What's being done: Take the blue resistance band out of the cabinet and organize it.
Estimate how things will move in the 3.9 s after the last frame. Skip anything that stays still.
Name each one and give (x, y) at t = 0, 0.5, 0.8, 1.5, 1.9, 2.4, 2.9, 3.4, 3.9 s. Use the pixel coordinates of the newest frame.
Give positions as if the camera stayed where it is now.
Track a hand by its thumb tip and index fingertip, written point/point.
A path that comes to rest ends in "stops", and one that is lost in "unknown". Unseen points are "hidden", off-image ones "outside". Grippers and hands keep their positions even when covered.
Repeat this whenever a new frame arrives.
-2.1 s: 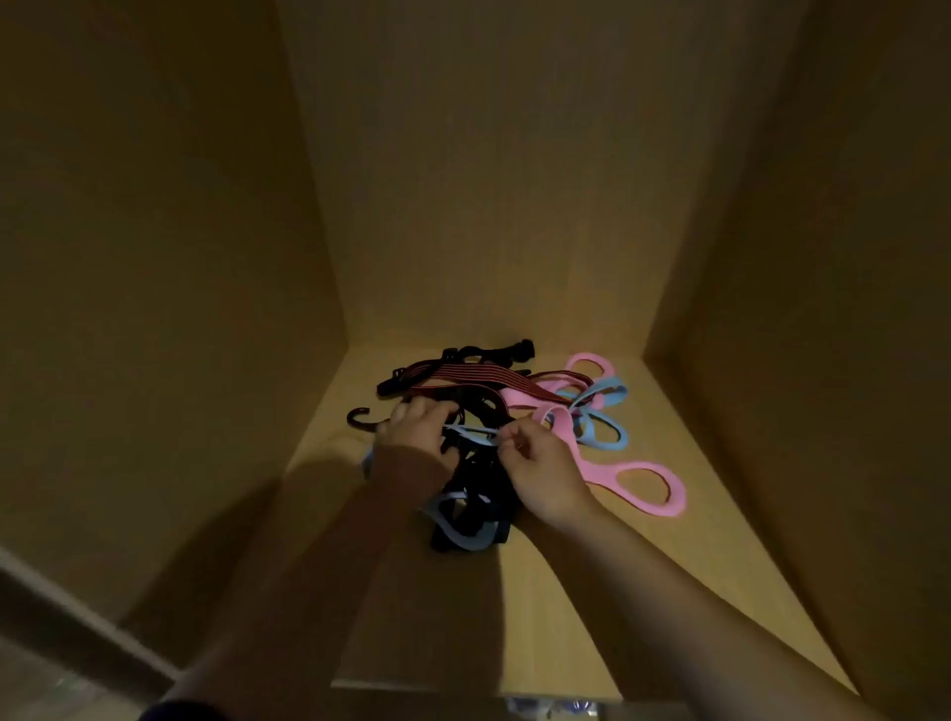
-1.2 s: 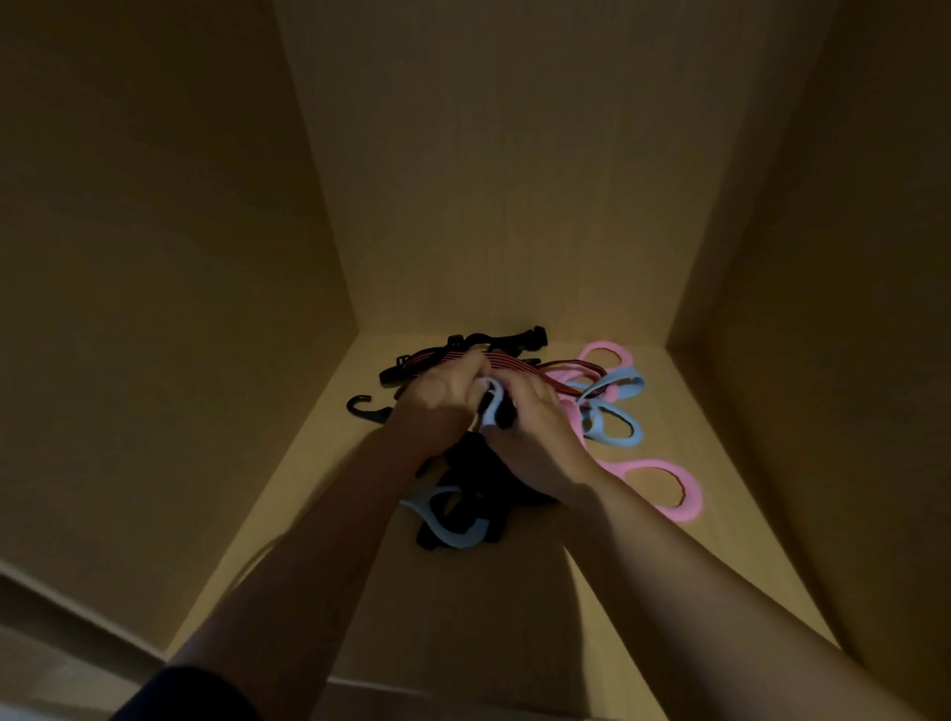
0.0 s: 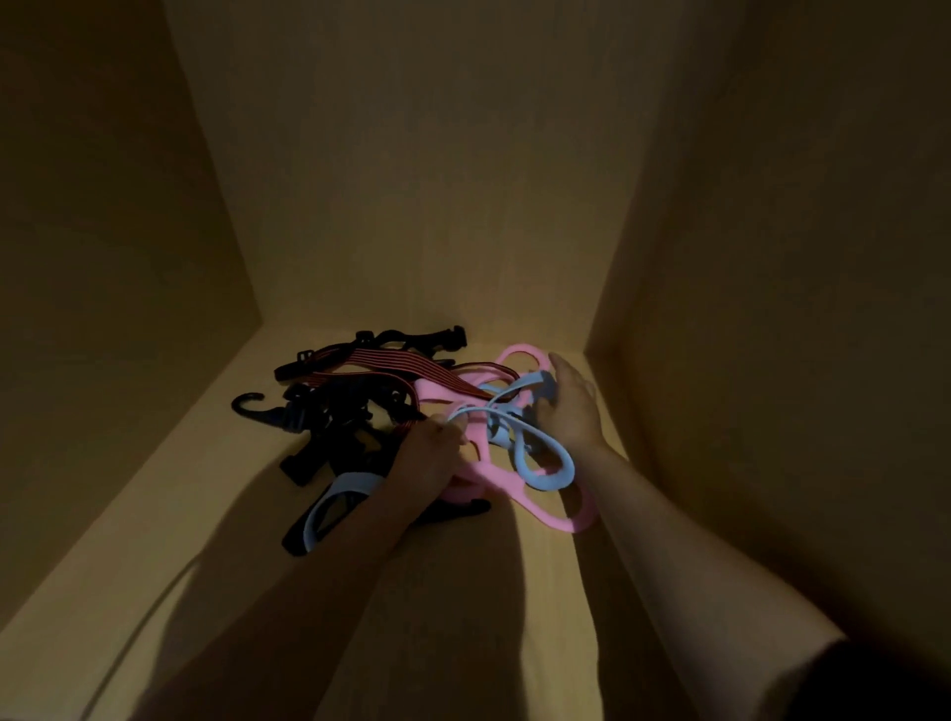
blue resistance band: (502, 416) (502, 410) (484, 386) (431, 409) (432, 424) (425, 414) (400, 383) (437, 388) (424, 397)
left hand: (464, 417)/(472, 433) (445, 416)/(463, 445) (402, 377)/(419, 384) (432, 351)/(446, 335) (433, 348)/(462, 351) (447, 325)/(455, 348) (453, 286)/(469, 278) (460, 318)/(478, 304) (475, 312)/(485, 311)
right hand: (543, 400)/(551, 354) (517, 379)/(529, 385) (488, 279)/(522, 306) (438, 338)/(428, 355) (437, 357)/(455, 345) (455, 352)/(442, 313) (460, 302)/(452, 275) (477, 326)/(469, 317) (467, 371)/(502, 376)

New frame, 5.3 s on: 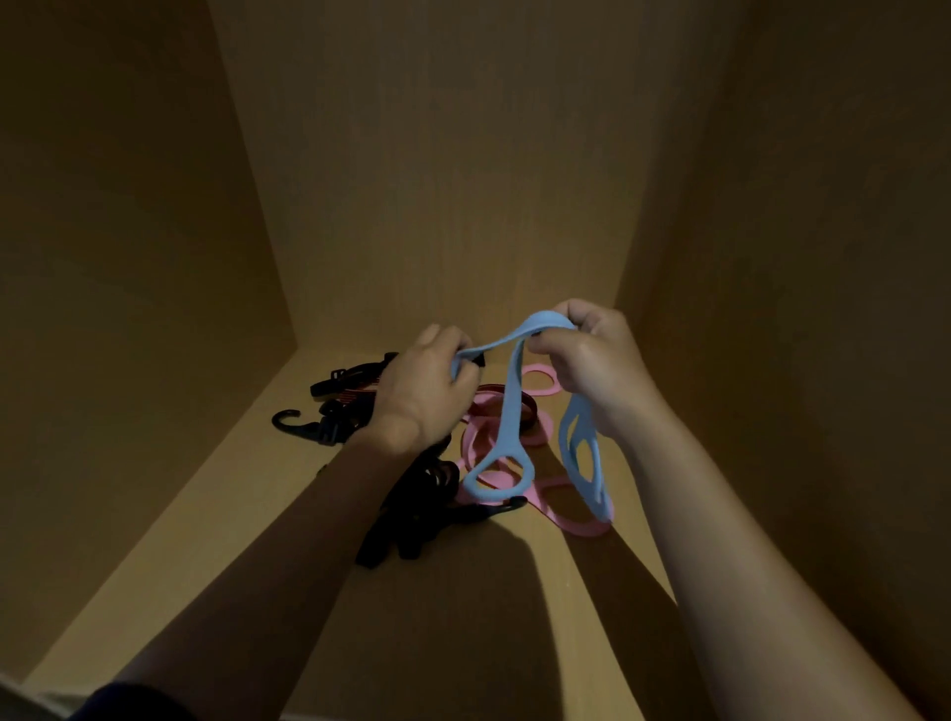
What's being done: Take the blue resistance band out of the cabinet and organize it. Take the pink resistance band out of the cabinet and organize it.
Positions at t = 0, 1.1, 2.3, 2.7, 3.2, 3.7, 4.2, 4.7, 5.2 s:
blue resistance band: (520, 372) (433, 381) (201, 525) (212, 536) (231, 485) stops
pink resistance band: (532, 468) (532, 468) (532, 468) (532, 468) (532, 468) (503, 444) (533, 459) (534, 456) (532, 434)
left hand: (467, 352)/(469, 352) (436, 293)/(445, 314) (211, 427)/(234, 421) (217, 435)/(226, 424) (350, 399)/(356, 386) (487, 389)/(498, 385) (494, 404)/(490, 421) (488, 416)/(501, 398) (501, 395)/(490, 408)
right hand: (525, 338)/(549, 337) (456, 374)/(456, 379) (208, 516)/(212, 526) (216, 505)/(233, 524) (333, 456)/(343, 472) (464, 443)/(476, 458) (543, 425)/(535, 432) (539, 422)/(536, 426) (536, 394)/(530, 395)

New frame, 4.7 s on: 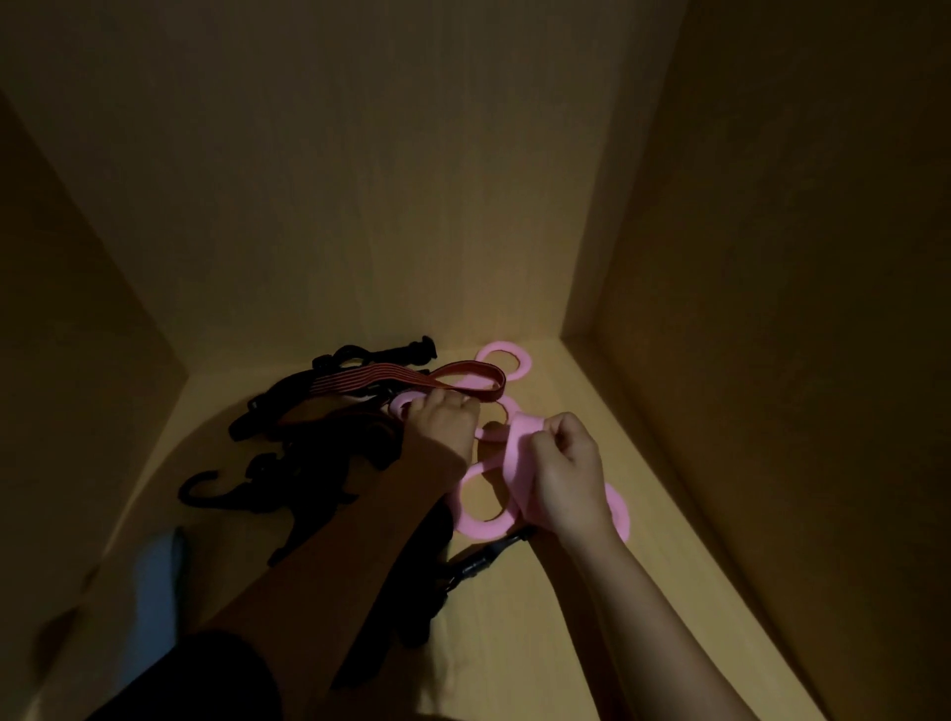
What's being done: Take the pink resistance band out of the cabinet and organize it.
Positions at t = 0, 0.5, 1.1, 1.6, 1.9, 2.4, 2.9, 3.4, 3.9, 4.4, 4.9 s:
pink resistance band: (517, 453) (513, 432) (492, 392) (476, 441) (466, 442) (486, 434) (461, 449) (462, 455) (447, 459) (437, 343) (405, 246)
left hand: (460, 423)/(468, 396) (475, 401)/(462, 416) (443, 333)/(492, 356) (372, 338)/(445, 356) (314, 327)/(442, 356) (375, 325)/(474, 383) (423, 374)/(451, 388) (458, 398)/(493, 403) (426, 388)/(466, 414) (381, 211)/(432, 240) (307, 6)/(403, 61)
right hand: (536, 436)/(537, 447) (529, 406)/(529, 417) (510, 409)/(511, 424) (483, 471)/(489, 482) (470, 462)/(476, 484) (492, 411)/(487, 418) (454, 445)/(439, 430) (489, 372)/(496, 399) (461, 378)/(470, 376) (389, 371)/(390, 358) (351, 261)/(343, 239)

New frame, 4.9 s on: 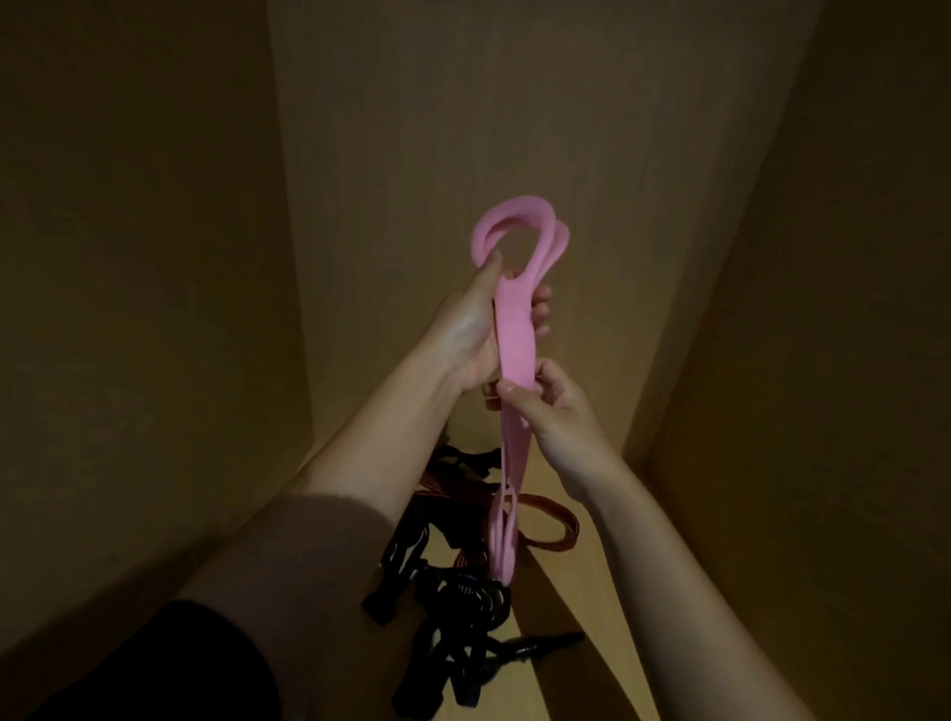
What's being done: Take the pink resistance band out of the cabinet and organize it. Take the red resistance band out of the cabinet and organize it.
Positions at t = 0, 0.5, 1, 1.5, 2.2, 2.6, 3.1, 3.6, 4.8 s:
pink resistance band: (516, 372) (536, 403) (580, 576) (646, 604) (704, 516) (733, 464) (723, 500) (710, 514) (631, 539)
red striped resistance band: (542, 513) (542, 513) (542, 513) (542, 513) (542, 513) (542, 513) (542, 513) (542, 513) (479, 481)
left hand: (502, 252)/(544, 278) (490, 294)/(519, 294) (518, 441)/(546, 477) (586, 495)/(602, 492) (637, 436)/(632, 436) (670, 405)/(685, 414) (645, 480)/(645, 471) (635, 516)/(612, 489) (443, 507)/(452, 493)
right hand: (495, 380)/(492, 366) (511, 415)/(522, 386) (537, 422)/(543, 404) (593, 459)/(581, 421) (619, 476)/(615, 466) (631, 496)/(670, 452) (665, 542)/(653, 559) (686, 562)/(683, 569) (499, 520)/(501, 488)

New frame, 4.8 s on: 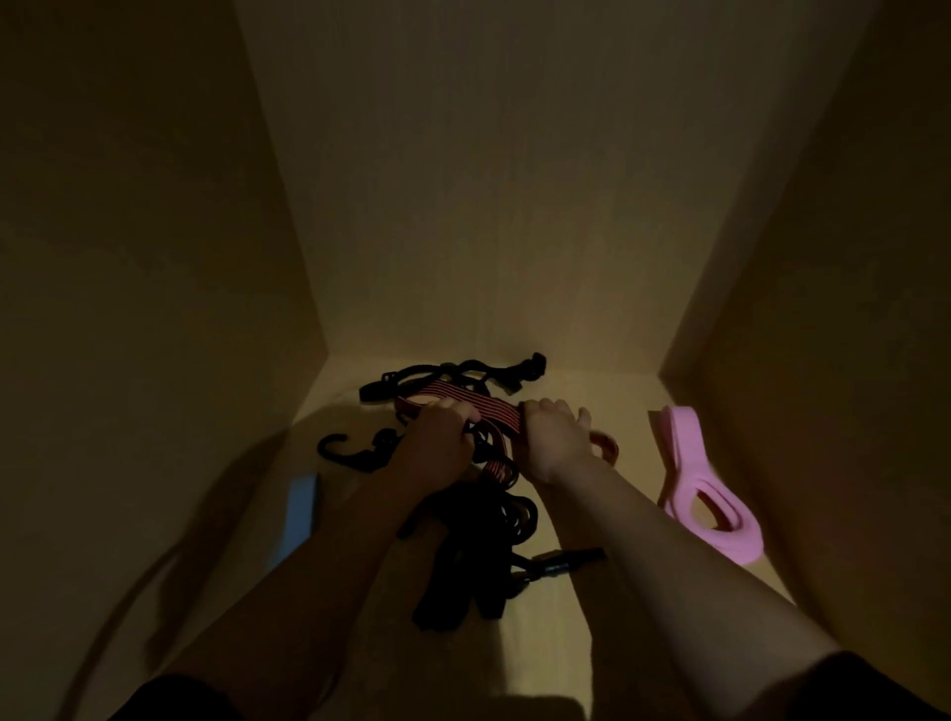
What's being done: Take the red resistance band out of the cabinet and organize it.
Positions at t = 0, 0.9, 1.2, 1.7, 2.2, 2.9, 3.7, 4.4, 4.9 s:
red striped resistance band: (487, 412) (533, 322) (531, 334) (538, 357) (531, 374) (531, 344) (549, 323) (545, 320) (613, 264)
black straps with hooks: (473, 535) (473, 535) (473, 535) (473, 535) (473, 535) (473, 535) (473, 535) (473, 535) (491, 491)
left hand: (465, 426)/(475, 411) (514, 362)/(506, 353) (510, 319)/(514, 329) (531, 367)/(543, 352) (520, 410)/(522, 401) (534, 320)/(540, 318) (518, 366)/(534, 360) (528, 221)/(553, 227) (553, 375)/(569, 355)
right hand: (526, 439)/(529, 405) (555, 322)/(538, 318) (551, 372)/(547, 369) (534, 377)/(525, 390) (541, 396)/(528, 396) (545, 360)/(530, 361) (522, 329)/(527, 344) (530, 375)/(527, 374) (575, 282)/(584, 297)

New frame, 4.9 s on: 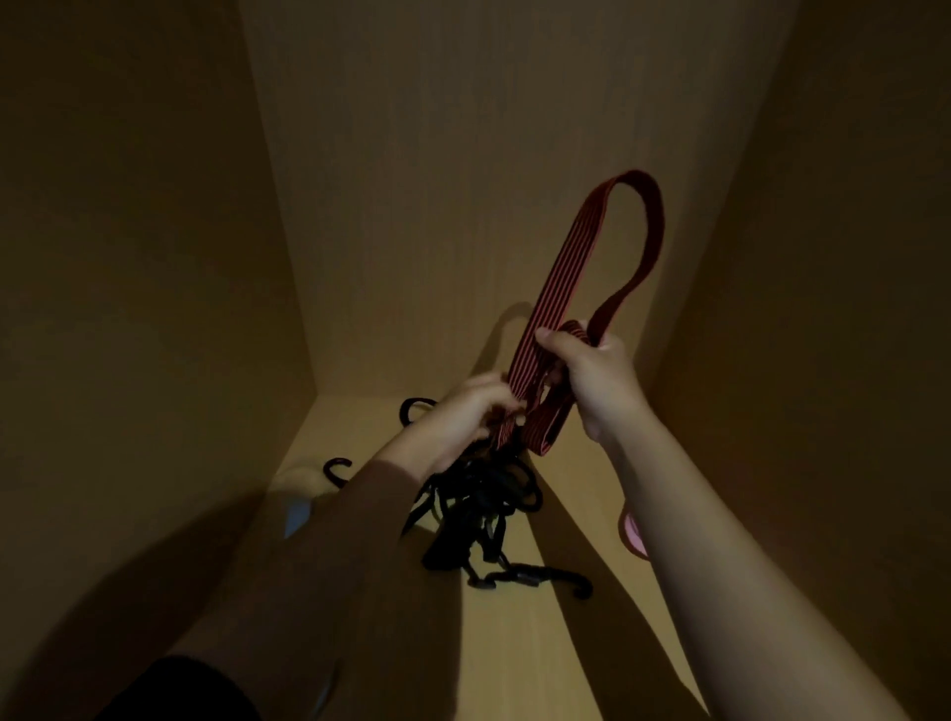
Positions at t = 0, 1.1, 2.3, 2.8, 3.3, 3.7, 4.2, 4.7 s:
red striped resistance band: (572, 312) (519, 398) (531, 413) (550, 398) (541, 423) (537, 410) (520, 413) (527, 407)
black straps with hooks: (475, 505) (493, 515) (470, 512) (472, 511) (475, 519) stops
left hand: (525, 402)/(538, 387) (488, 420)/(504, 407) (469, 463)/(479, 462) (480, 414)/(491, 415) (486, 436)/(506, 436) (501, 419)/(505, 415) (473, 334)/(482, 328) (515, 284)/(508, 284)
right hand: (540, 327)/(547, 339) (494, 433)/(490, 438) (498, 434)/(489, 435) (508, 399)/(506, 402) (533, 357)/(530, 375) (553, 337)/(546, 362) (526, 406)/(521, 447) (554, 357)/(543, 328)

